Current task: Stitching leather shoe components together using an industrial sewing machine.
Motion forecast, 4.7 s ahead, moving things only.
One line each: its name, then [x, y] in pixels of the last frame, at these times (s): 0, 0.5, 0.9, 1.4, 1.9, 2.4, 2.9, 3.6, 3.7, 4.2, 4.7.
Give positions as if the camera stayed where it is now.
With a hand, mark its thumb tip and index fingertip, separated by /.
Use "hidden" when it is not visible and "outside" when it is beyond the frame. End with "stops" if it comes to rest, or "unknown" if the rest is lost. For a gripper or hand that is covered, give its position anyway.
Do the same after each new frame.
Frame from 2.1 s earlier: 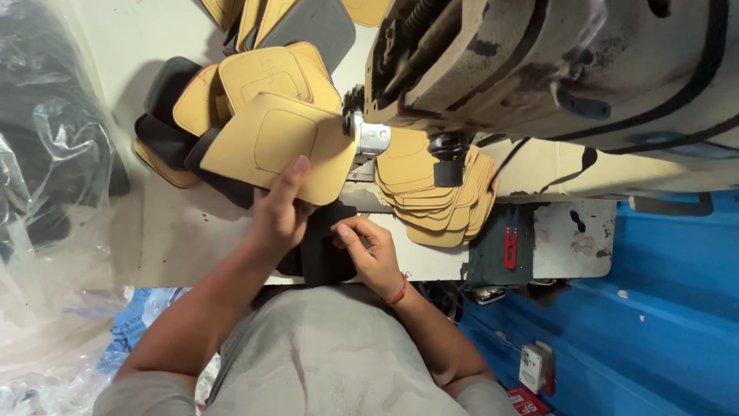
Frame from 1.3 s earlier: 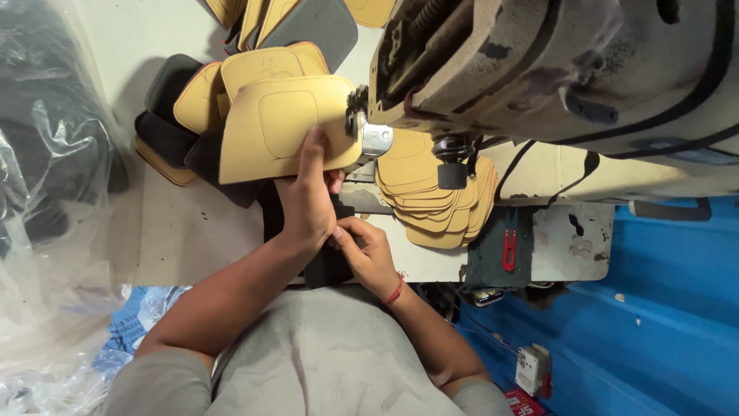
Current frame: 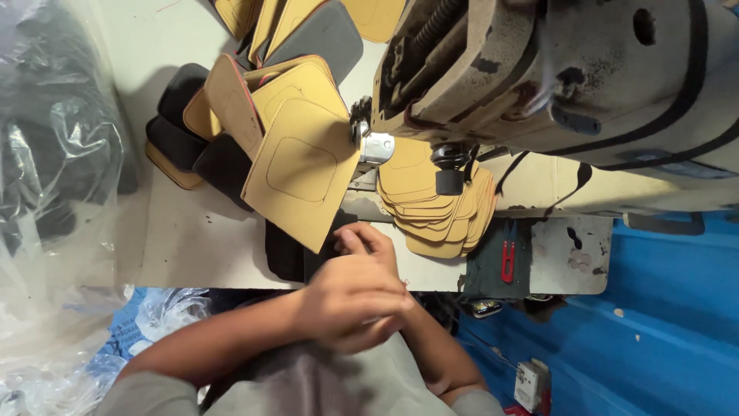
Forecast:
yellow leather panel with dark backing: [300, 170] [314, 173] [314, 169] [317, 134] [311, 86] [312, 63] [300, 92] stops
yellow leather panel: [408, 168] [408, 168] [408, 168] [408, 168] [408, 168] [408, 168] [408, 168] [393, 201] [401, 202] [331, 249] [324, 235]
black fabric panel: [326, 251] [326, 251] [326, 251] [326, 251] [326, 251] [326, 251] [328, 245] [351, 284] [354, 289] [333, 192] hidden
left hand: [388, 296]/[397, 288] [292, 190]/[278, 165] [308, 207]/[297, 172] [322, 173]/[307, 143] [319, 121]/[304, 90] [321, 107]/[303, 80] [326, 234]/[321, 213] [349, 293]/[353, 251] [350, 307]/[358, 276] [318, 209]/[327, 218] [310, 217]/[327, 206]
right hand: [347, 238]/[340, 238] [343, 238]/[337, 241] [349, 236]/[337, 243] [361, 200]/[348, 210] [616, 217]/[628, 210] [615, 215]/[639, 205] [431, 182]/[449, 165] [407, 212]/[406, 213] [426, 212]/[425, 212] [376, 257]/[380, 259] [364, 248]/[366, 252]

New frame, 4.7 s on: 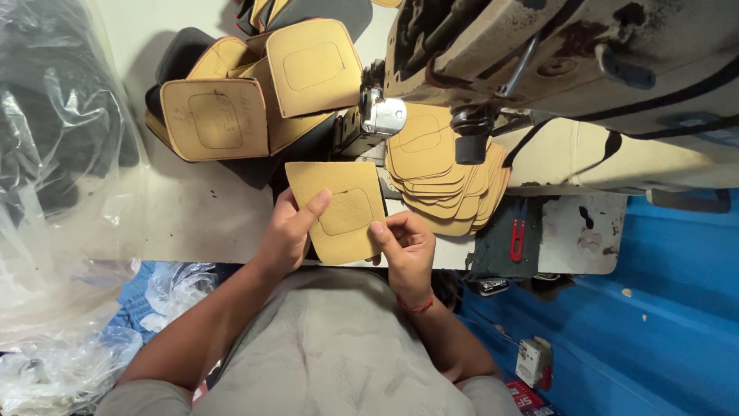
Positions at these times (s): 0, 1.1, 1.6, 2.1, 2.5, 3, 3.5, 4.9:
yellow leather panel: [337, 211] [318, 172] [319, 150] [323, 142] [320, 136] [317, 133] [318, 111] [280, 74]
left hand: [321, 193]/[338, 182] [312, 158]/[312, 131] [316, 131]/[312, 98] [316, 119]/[314, 82] [307, 109]/[307, 69] [308, 150]/[325, 139] [314, 161]/[320, 152] [305, 109]/[302, 97]
right hand: [377, 226]/[378, 230] [365, 195]/[358, 185] [384, 185]/[391, 158] [602, 192]/[635, 182] [455, 195]/[454, 174] [360, 196]/[353, 198] [359, 179]/[344, 178] [342, 200]/[333, 206]

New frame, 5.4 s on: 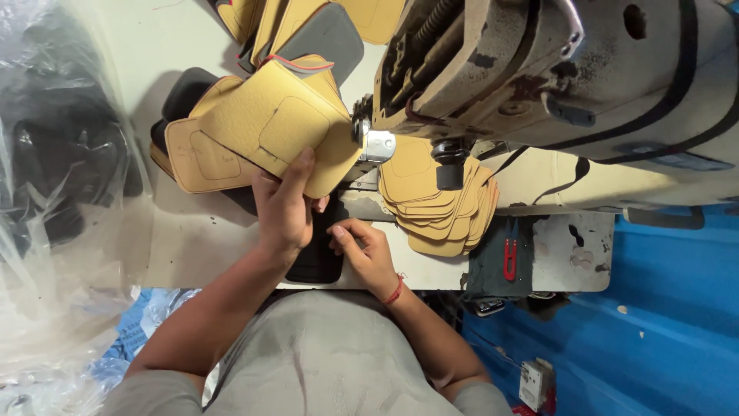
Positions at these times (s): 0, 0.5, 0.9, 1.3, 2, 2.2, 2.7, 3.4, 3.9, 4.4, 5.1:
yellow leather panel: [281, 129] [289, 157] [292, 146] [291, 139] [317, 153] [322, 167] [314, 178] [316, 142] [314, 89] [305, 65] [286, 86]
left hand: [306, 153]/[311, 149] [317, 177]/[323, 184] [324, 151]/[330, 150] [313, 142]/[325, 146] [258, 144]/[255, 128] [306, 149]/[295, 115] [295, 168]/[295, 159] [315, 170]/[291, 133] [313, 118]/[294, 84] [304, 92]/[296, 63] [291, 53]/[336, 71]
right hand: [337, 231]/[330, 234] [339, 231]/[333, 234] [338, 233]/[333, 237] [340, 233]/[336, 232] [342, 231]/[334, 225] [343, 223]/[334, 204] [340, 236]/[335, 238] [357, 211]/[343, 222] [479, 217]/[480, 205] [609, 214]/[629, 204] [612, 204]/[636, 197]

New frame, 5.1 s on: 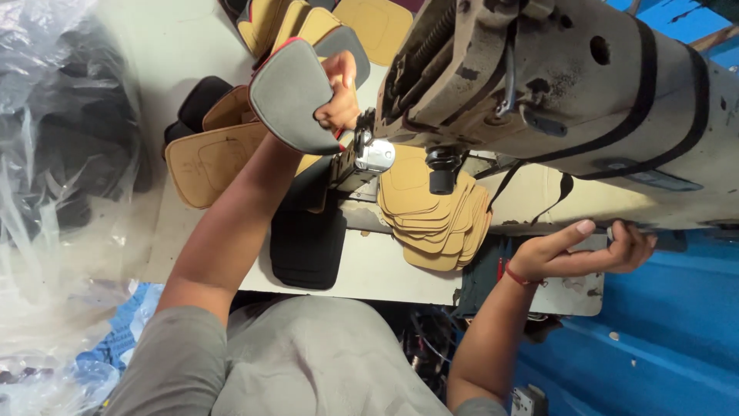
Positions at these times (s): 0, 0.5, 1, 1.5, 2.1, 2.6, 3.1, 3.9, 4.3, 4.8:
yellow leather panel: [293, 96] [298, 106] [329, 70] [316, 102] [322, 62] [328, 73] stops
yellow leather panel: [409, 183] [409, 183] [409, 183] [409, 183] [409, 183] [409, 183] [405, 187] [436, 258] [331, 245] [319, 241]
black fabric panel: [307, 246] [307, 246] [307, 246] [307, 246] [307, 246] [307, 246] [306, 231] [317, 238] [328, 200] hidden
bunch of stitched yellow and black panels: [225, 141] [225, 141] [225, 141] [234, 150] [239, 105] [249, 105] stops
left hand: [300, 66]/[340, 86] [318, 77]/[349, 106] [310, 50]/[319, 43] [313, 175]/[309, 112] [317, 130]/[307, 69] [318, 236]/[308, 203] [318, 236]/[289, 186] [306, 227]/[312, 214] [292, 225]/[317, 213] [300, 233]/[315, 214]
right hand: [590, 225]/[614, 220] [588, 225]/[616, 222] [576, 229]/[602, 224] [582, 225]/[612, 222] [572, 226]/[608, 224] [524, 234]/[567, 230] [404, 204]/[432, 180] [439, 260]/[437, 250] [361, 262]/[358, 255] [350, 262]/[357, 251]

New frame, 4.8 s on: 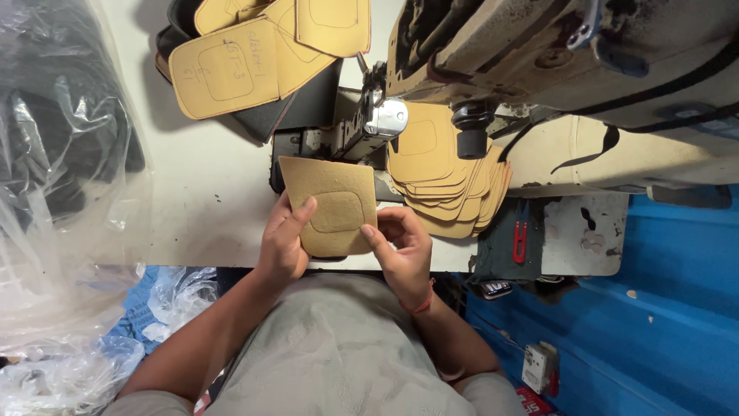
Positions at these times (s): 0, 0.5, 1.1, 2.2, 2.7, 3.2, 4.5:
yellow leather panel: [330, 208] [322, 183] [321, 150] [321, 137] [323, 122] [316, 87] [298, 120]
left hand: [309, 201]/[324, 179] [301, 178]/[313, 153] [299, 140]/[311, 112] [306, 165]/[314, 134] [311, 151]/[325, 146] [318, 131]/[326, 131] [301, 130]/[305, 115]
right hand: [366, 230]/[373, 217] [373, 203]/[364, 194] [542, 198]/[550, 189] [368, 203]/[359, 198] [361, 193]/[351, 193] [361, 156]/[348, 160] [351, 207]/[343, 210]

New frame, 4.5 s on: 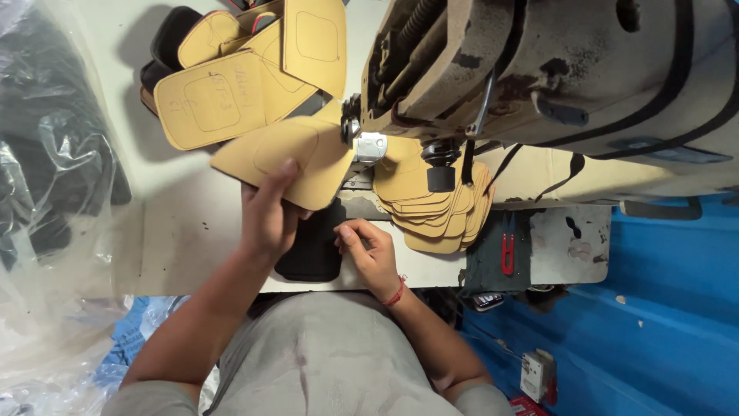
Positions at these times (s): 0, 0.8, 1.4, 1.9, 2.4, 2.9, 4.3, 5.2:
yellow leather panel: [289, 156] [306, 157] [309, 138] [317, 151] [312, 174] [315, 179] [306, 67] [343, 56]
left hand: [292, 163]/[297, 148] [314, 162]/[313, 153] [300, 148]/[318, 155] [343, 227]/[357, 228] [288, 171]/[292, 161] [296, 187]/[298, 184] [309, 102]/[258, 48] [295, 201]/[285, 187]
right hand: [344, 231]/[336, 234] [335, 237]/[331, 236] [336, 239]/[334, 238] [339, 239]/[335, 233] [350, 240]/[343, 221] [355, 243]/[339, 249] [596, 206]/[629, 202] [490, 356]/[508, 338]

